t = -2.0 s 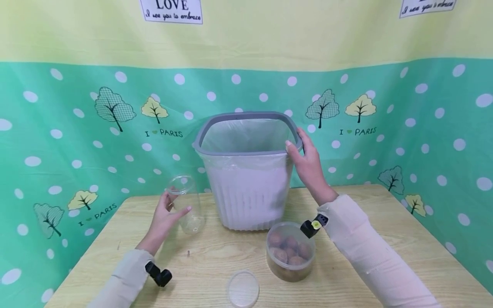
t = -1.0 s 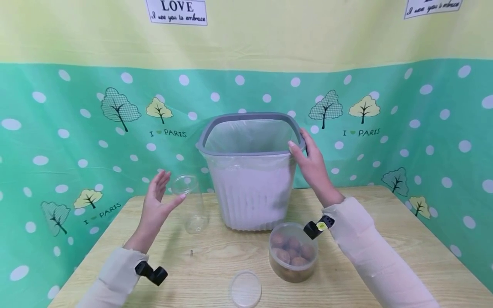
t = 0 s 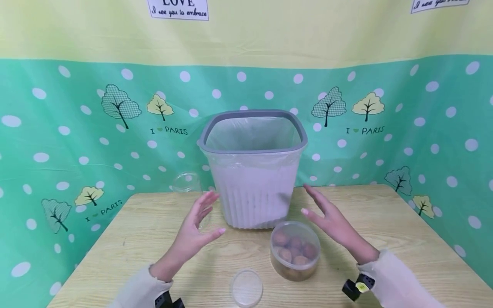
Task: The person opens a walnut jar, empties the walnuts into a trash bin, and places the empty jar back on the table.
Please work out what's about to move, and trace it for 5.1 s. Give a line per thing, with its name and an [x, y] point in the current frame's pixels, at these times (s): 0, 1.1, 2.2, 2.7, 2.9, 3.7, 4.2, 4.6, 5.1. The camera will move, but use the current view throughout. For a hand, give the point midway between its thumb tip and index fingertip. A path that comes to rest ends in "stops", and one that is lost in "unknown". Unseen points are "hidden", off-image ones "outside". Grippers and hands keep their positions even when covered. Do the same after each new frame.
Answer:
clear plastic jar of walnuts: [295, 255] [295, 254] [294, 253] [295, 253] [296, 253] [290, 250] [277, 250] [274, 248] [272, 247]
large translucent round jar lid: [295, 243] [295, 244] [294, 245] [295, 246] [296, 246] [289, 244] [276, 243] [271, 240] [270, 237]
left hand: [215, 211] [275, 237] [283, 241] [284, 244] [284, 245] [278, 245] [264, 244] [258, 240] [258, 237]
right hand: [302, 198] [309, 249] [302, 253] [303, 253] [302, 253] [298, 250] [285, 246] [281, 242] [278, 242]

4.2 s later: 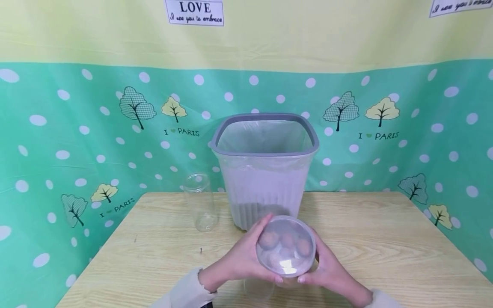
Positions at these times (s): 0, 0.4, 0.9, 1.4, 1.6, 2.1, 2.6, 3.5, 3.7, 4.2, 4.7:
clear plastic jar of walnuts: [287, 252] [284, 251] [282, 249] [281, 247] [281, 247] [280, 247] [278, 243] [275, 234] [275, 233] [278, 233] [281, 236]
large translucent round jar lid: [286, 246] [281, 242] [280, 240] [280, 238] [279, 239] [278, 238] [276, 235] [274, 227] [274, 225] [278, 225] [280, 226]
left hand: [273, 246] [267, 242] [268, 239] [268, 238] [267, 239] [267, 239] [265, 235] [263, 228] [262, 227] [265, 229] [256, 225]
right hand: [294, 250] [290, 245] [288, 245] [285, 244] [284, 244] [283, 245] [280, 242] [275, 236] [275, 234] [282, 233] [285, 236]

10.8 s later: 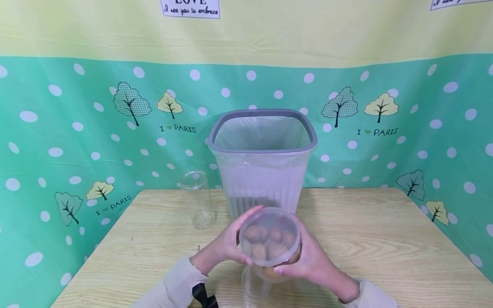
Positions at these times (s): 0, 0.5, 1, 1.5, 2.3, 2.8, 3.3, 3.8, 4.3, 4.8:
clear plastic jar of walnuts: [270, 246] [274, 237] [276, 235] [275, 244] [269, 258] [271, 259] [273, 256] [275, 250] [278, 245] [279, 246]
large translucent round jar lid: [269, 236] [273, 229] [275, 228] [272, 237] [267, 250] [269, 251] [271, 248] [272, 240] [274, 234] [265, 228]
left hand: [254, 233] [259, 230] [263, 230] [249, 229] [249, 244] [252, 244] [255, 243] [259, 237] [262, 232] [253, 229]
right hand: [275, 243] [277, 236] [279, 234] [277, 243] [274, 256] [277, 256] [278, 253] [279, 248] stops

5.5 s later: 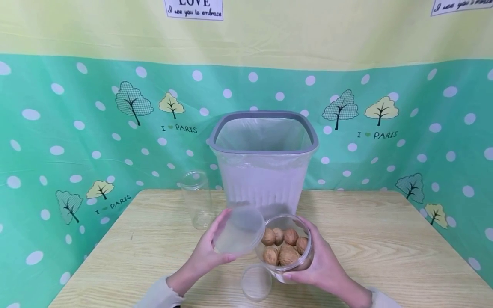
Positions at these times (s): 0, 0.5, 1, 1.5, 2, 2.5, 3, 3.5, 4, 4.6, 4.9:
clear plastic jar of walnuts: [284, 248] [289, 247] [295, 244] [304, 234] [311, 228] [325, 217] [333, 208] [343, 193] [345, 179] [347, 165] [349, 158]
large translucent round jar lid: [238, 231] [220, 239] [217, 245] [216, 249] [218, 252] stops
left hand: [228, 233] [210, 239] [206, 244] [207, 249] [208, 254] [209, 257] [210, 257] [209, 233] [200, 185] [204, 151] [207, 142]
right hand: [287, 248] [292, 247] [299, 243] [307, 233] [315, 227] [329, 216] [338, 209] [348, 192] [350, 177] [352, 162] [355, 157]

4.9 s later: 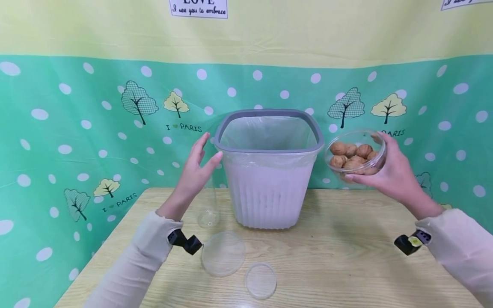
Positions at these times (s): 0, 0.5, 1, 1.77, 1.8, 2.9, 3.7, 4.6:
clear plastic jar of walnuts: [355, 157] [359, 149] [360, 139] [346, 116] [345, 115] [332, 101] [318, 102] [317, 101]
left hand: [212, 141] [223, 132] stops
right hand: [361, 156] [364, 146] [363, 135] [349, 113] [348, 113] [335, 100] [321, 102] [321, 100]

